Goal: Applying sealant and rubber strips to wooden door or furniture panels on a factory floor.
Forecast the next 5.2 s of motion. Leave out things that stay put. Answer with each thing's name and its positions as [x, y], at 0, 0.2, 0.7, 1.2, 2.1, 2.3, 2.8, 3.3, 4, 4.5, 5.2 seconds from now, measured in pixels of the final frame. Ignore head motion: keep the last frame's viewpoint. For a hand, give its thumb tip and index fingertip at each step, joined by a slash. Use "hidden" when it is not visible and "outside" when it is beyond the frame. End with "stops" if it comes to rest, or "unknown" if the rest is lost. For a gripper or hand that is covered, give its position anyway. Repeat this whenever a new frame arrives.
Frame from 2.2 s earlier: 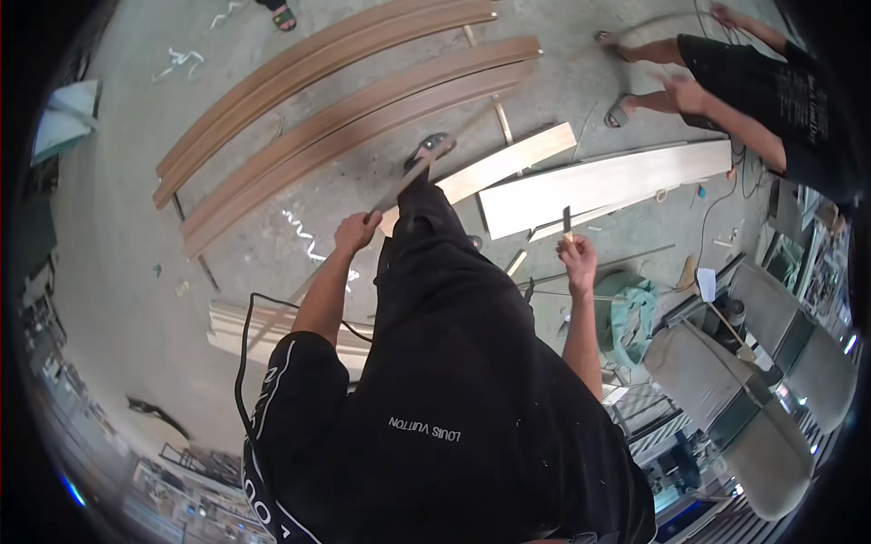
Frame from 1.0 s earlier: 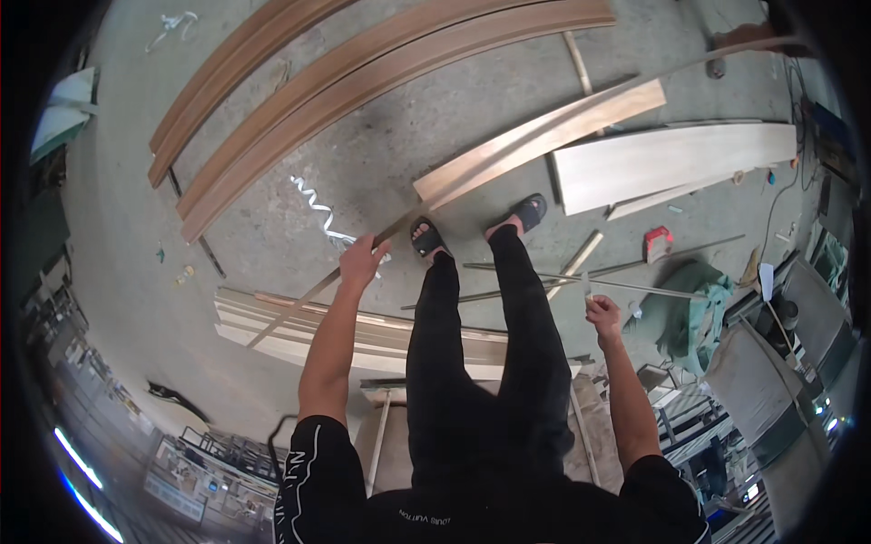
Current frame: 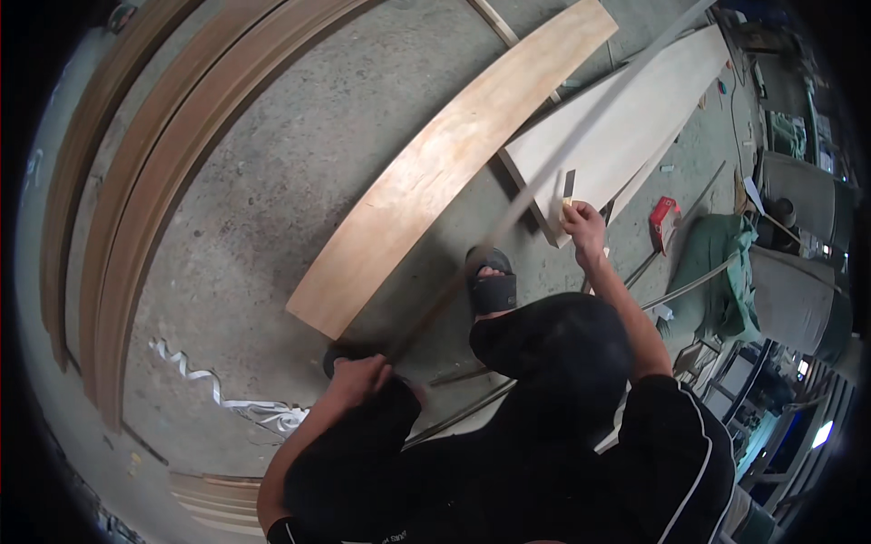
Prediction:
long thin brown edging strip: [487, 248] [513, 240] [486, 213] [503, 184] stops
small knife with yellow handle: [568, 193] [566, 200] [584, 249] hidden hidden hidden [566, 252] stops
brown wooden panel with white stripe and pale back: [438, 160] [438, 160] [438, 160] [459, 138] [452, 127] [441, 140] [221, 95] [173, 165] [206, 203] [214, 199] [250, 121]
left hand: [386, 368]/[376, 365] [397, 367]/[388, 364] [393, 343]/[380, 340] [369, 295]/[349, 239] [359, 306]/[340, 228] [363, 328]/[340, 258] [323, 347]/[242, 292] [321, 402]/[254, 344] [331, 390]/[255, 335] [310, 381]/[259, 357] [226, 345]/[199, 355]
right hand: [565, 205]/[565, 210] [564, 209]/[563, 212] [578, 252]/[579, 255] [505, 152]/[514, 141] [480, 86]/[453, 72] [468, 90]/[449, 71] outside/[180, 1] [178, 31]/[147, 74] [192, 36]/[149, 97] [218, 24]/[171, 68] [294, 49]/[281, 79]

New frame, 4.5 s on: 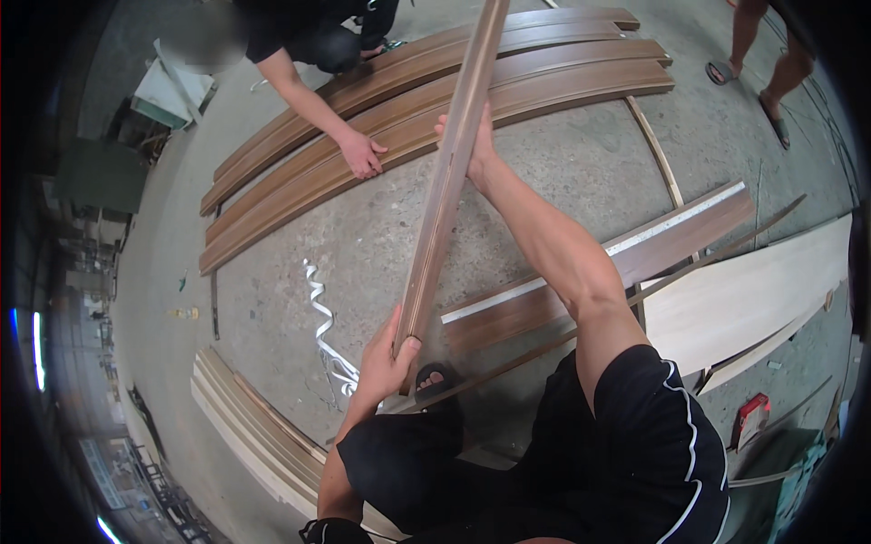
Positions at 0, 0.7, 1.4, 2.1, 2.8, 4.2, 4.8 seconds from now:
brown wooden panel with white stripe and pale back: [446, 197] [484, 173] [489, 179] [489, 172] [479, 180] stops
brown wooden panel with white stripe: [615, 264] [615, 264] [615, 264] [615, 264] [595, 265] [593, 259] [586, 255]
left hand: [418, 344]/[398, 308] [372, 294]/[346, 285] [379, 235]/[366, 230] [444, 339]/[445, 304] [503, 339]/[514, 287] [494, 315]/[516, 262] [497, 310]/[519, 257]
right hand: [489, 99]/[448, 106] [528, 143]/[511, 159] [539, 159]/[540, 183] [520, 169]/[527, 188] [625, 208]/[642, 223] [658, 249]/[665, 254] [636, 236]/[640, 256]

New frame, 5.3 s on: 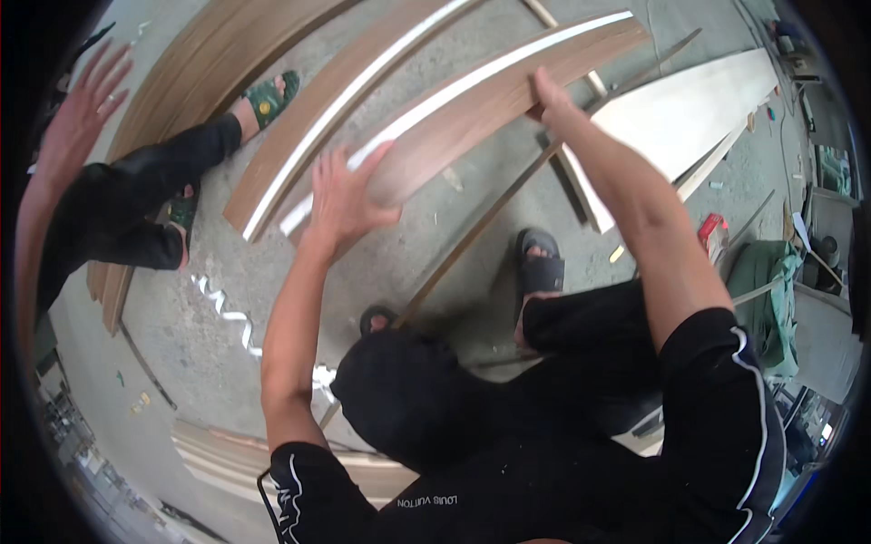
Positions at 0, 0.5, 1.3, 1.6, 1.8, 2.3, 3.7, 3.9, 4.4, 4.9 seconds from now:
long thin brown edging strip: [501, 201] [501, 201] [501, 201] [501, 201] [501, 201] [501, 201] [501, 201] [527, 182] [501, 188] [502, 191]
brown wooden panel with white stripe: [452, 120] [415, 114] [406, 127] [411, 118] [412, 110] stops
left hand: [389, 212]/[391, 142] [342, 251]/[326, 193] [345, 242]/[317, 193] [327, 239]/[303, 215] [298, 261]/[276, 240] [326, 245]/[313, 214] [378, 422]/[381, 371] [368, 425]/[371, 385] [366, 267]/[365, 244] [439, 263]/[431, 271]
right hand: [535, 66]/[533, 82] [446, 81]/[450, 99] [439, 102]/[440, 94] [382, 164]/[356, 152] [468, 81]/[461, 67] [409, 120]/[406, 94] [478, 242]/[456, 223] [502, 240]/[490, 226] [476, 227]/[473, 222] [605, 256]/[605, 259]

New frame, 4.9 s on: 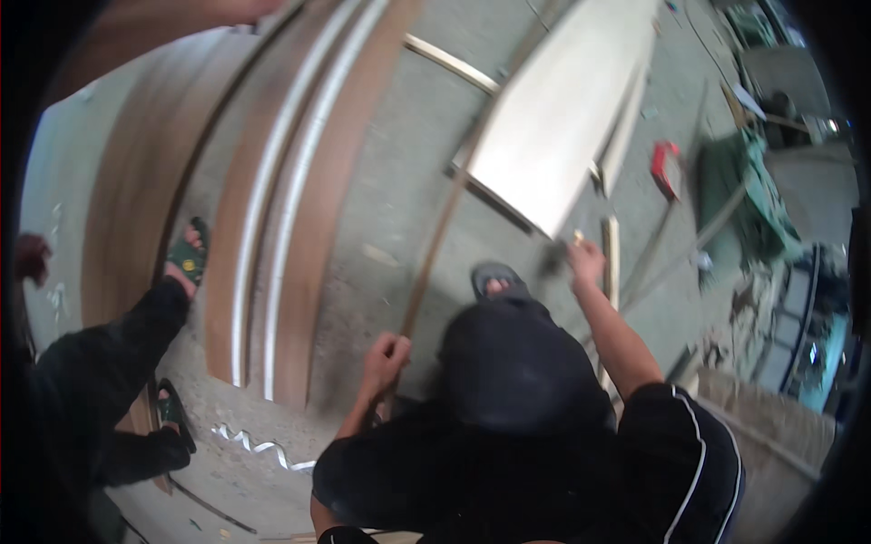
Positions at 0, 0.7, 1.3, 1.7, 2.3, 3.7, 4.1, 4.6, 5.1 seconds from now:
long thin brown edging strip: [433, 248] [456, 214] [448, 221] [450, 221] [406, 251] [331, 208] [307, 221] [297, 209] [296, 216]
small knife with yellow handle: [577, 237] [588, 222] [571, 242] [570, 245] stops
left hand: [407, 341]/[405, 348] [416, 335]/[407, 342] [411, 325]/[404, 331] [408, 339]/[406, 341] [330, 430]/[337, 442] [286, 420]/[294, 432] [284, 413]/[291, 426] [270, 413]/[278, 428] [268, 404]/[277, 417]
right hand: [567, 244]/[569, 245] [579, 224]/[584, 226] [577, 232]/[582, 232] [513, 156]/[496, 165] [480, 75]/[463, 83] [363, 91]/[362, 95] [352, 101]/[363, 85] [343, 87]/[336, 67] [349, 88]/[348, 62]

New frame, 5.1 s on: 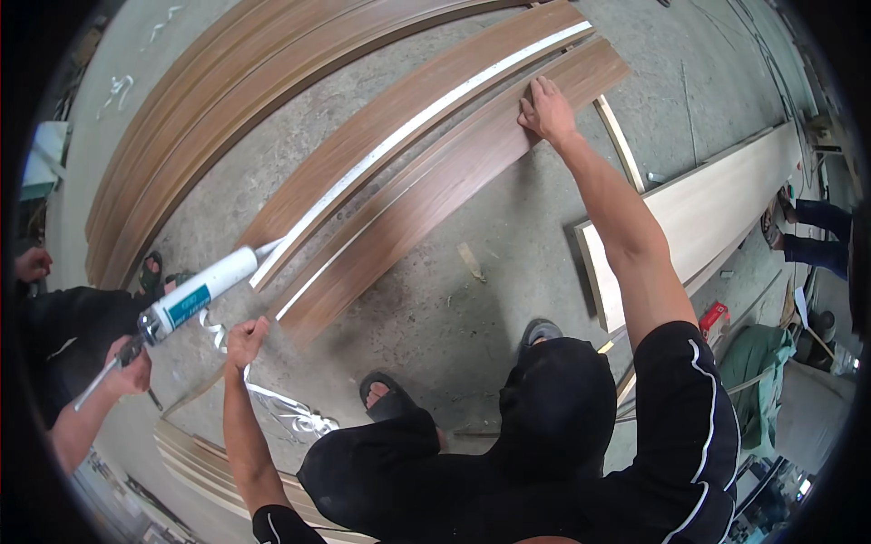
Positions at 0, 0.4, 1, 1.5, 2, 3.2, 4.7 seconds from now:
long thin brown edging strip: [412, 177] [389, 194] [347, 237] [345, 235] [364, 212] [380, 301] [432, 280]
small knife with yellow handle: [606, 347] [606, 347] hidden hidden hidden hidden [458, 282]
left hand: [264, 320]/[264, 336] [265, 326]/[266, 330] [278, 317]/[282, 321] [282, 315]/[284, 323] [280, 319]/[285, 317] [366, 319]/[362, 317] [439, 281]/[432, 286]
right hand: [525, 102]/[536, 80] [519, 109]/[524, 85] [536, 96]/[539, 75] [539, 97]/[541, 76] [524, 112]/[528, 90] [584, 378]/[587, 379] [458, 310]/[469, 304]

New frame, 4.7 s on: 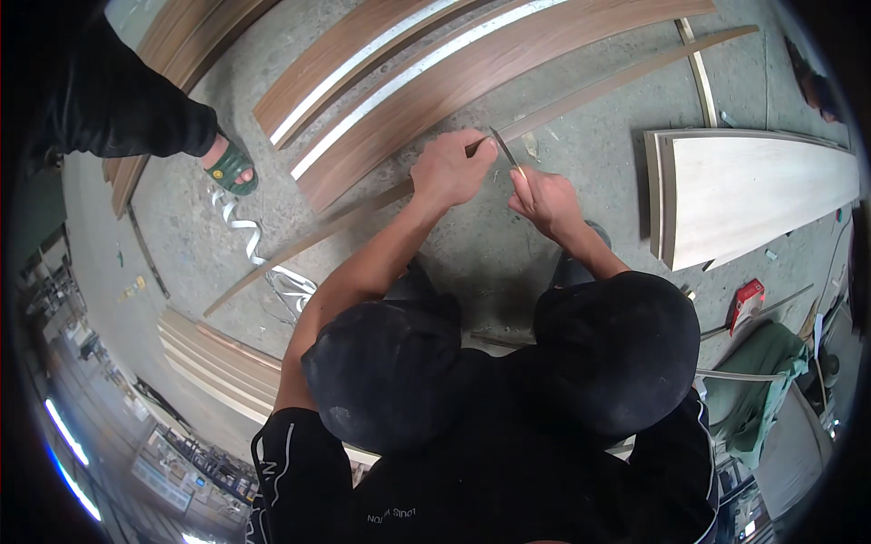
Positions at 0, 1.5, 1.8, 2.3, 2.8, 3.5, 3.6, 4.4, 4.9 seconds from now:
long thin brown edging strip: [483, 144] [488, 140] [491, 139] [493, 145] [492, 139] [555, 141] [584, 133] [536, 154] [537, 156]
small knife with yellow handle: [510, 156] [506, 147] [513, 156] [529, 180] [551, 182] [610, 169] [640, 187] [630, 293] [653, 328]
left hand: [492, 144]/[481, 153] [490, 144]/[479, 149] [490, 146]/[482, 152] [490, 144]/[483, 150] [490, 142]/[487, 148] [551, 153]/[550, 161] [582, 144]/[580, 153] [514, 171]/[507, 182] [513, 171]/[502, 186]
right hand: [506, 187]/[519, 183] [505, 165]/[517, 171] [510, 173]/[521, 182] [526, 206]/[537, 211] [550, 202]/[557, 196] [608, 185]/[596, 179] [632, 202]/[622, 193] [619, 295]/[623, 297] [650, 320]/[652, 329]

